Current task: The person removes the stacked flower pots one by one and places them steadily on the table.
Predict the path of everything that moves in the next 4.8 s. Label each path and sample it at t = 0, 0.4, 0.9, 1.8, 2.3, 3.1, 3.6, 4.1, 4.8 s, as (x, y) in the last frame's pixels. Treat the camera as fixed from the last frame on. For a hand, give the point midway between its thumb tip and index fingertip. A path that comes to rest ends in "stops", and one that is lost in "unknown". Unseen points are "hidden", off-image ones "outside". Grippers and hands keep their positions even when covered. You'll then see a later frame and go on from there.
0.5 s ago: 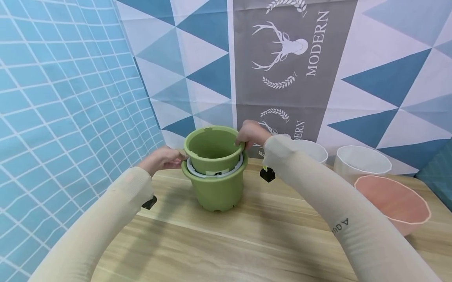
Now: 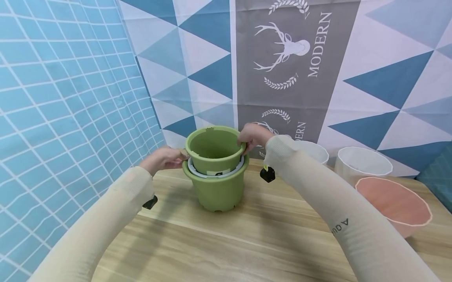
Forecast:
green plastic flower pot with label: (216, 152) (216, 151) (217, 149) (224, 142) (223, 143) (224, 143) (230, 141) (238, 137) (248, 141)
right hand: (236, 145) (237, 145) (240, 139) (247, 144) (246, 146) (246, 147) (251, 146) (260, 145) (268, 151)

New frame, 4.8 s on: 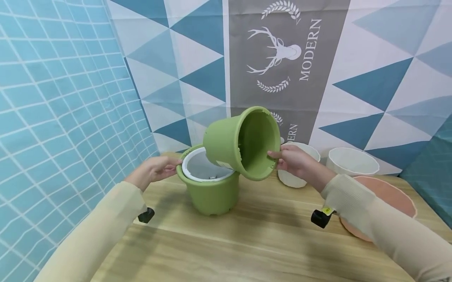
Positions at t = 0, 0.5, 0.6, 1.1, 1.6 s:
green plastic flower pot with label: (243, 143) (255, 142) (261, 143) (282, 168) (298, 201)
left hand: (178, 162) (177, 163) (175, 163) (169, 163) (166, 164)
right hand: (263, 154) (276, 154) (282, 153) (304, 174) (318, 195)

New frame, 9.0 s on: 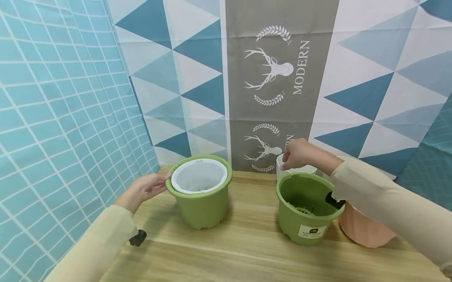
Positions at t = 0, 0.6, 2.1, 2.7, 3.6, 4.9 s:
right hand: (280, 167) (267, 169) (235, 169) (227, 171) (218, 173) (220, 169)

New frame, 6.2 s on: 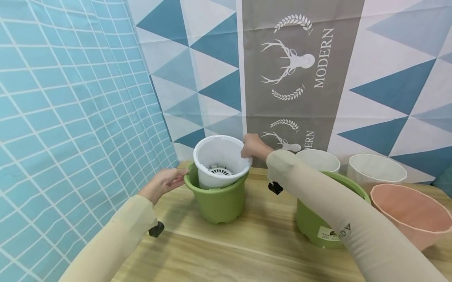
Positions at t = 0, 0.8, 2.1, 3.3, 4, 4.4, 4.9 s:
white plastic flower pot with label: (222, 162) (226, 156) (233, 147) (249, 140) (262, 131) (268, 141) (269, 147)
right hand: (243, 153) (247, 154) (255, 156) (269, 148) (279, 144) (291, 142) (286, 148)

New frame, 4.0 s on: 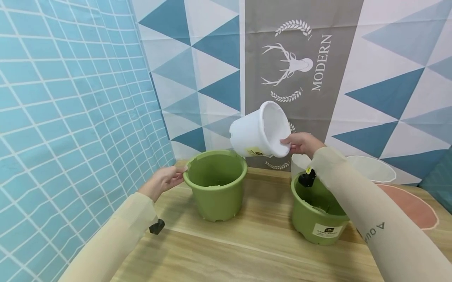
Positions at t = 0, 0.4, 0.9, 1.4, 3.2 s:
white plastic flower pot with label: (261, 131) (266, 140) (267, 146) (264, 153) hidden
right hand: (277, 144) (288, 143) (283, 148) (282, 152) unknown

